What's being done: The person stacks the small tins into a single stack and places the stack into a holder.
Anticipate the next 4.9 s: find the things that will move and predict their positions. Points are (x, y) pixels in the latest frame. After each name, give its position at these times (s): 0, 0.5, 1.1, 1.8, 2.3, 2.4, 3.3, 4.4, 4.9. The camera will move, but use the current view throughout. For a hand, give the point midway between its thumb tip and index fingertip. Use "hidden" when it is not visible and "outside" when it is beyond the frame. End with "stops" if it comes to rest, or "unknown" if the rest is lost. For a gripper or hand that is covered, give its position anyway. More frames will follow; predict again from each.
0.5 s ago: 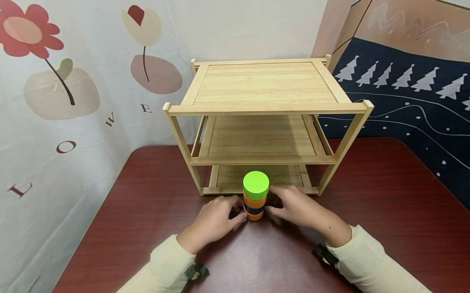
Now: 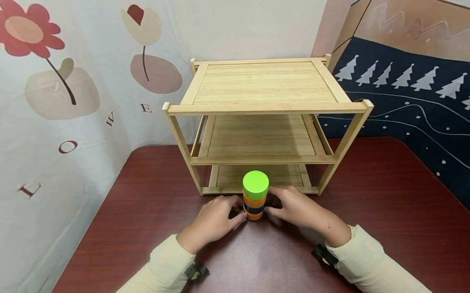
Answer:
left hand: (240, 211) (239, 211) (239, 211) (239, 211) (239, 211) (238, 210) (241, 189) (246, 191) (247, 184)
right hand: (256, 203) (255, 203) (254, 207) (248, 210) (245, 210) (245, 209) (246, 210) (250, 208) (253, 205)

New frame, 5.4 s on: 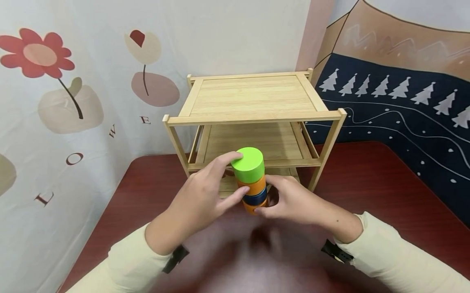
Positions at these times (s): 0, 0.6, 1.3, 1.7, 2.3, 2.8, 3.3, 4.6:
stack of green, orange and blue tins: (251, 181) (251, 172) (250, 158) (251, 154) (250, 135) (246, 114) (247, 86) (244, 64)
left hand: (238, 174) (236, 161) (235, 145) (236, 138) (236, 117) (231, 94) (233, 66) (234, 44)
right hand: (248, 202) (247, 194) (245, 183) (247, 179) (246, 165) (242, 148) (243, 126) (236, 93)

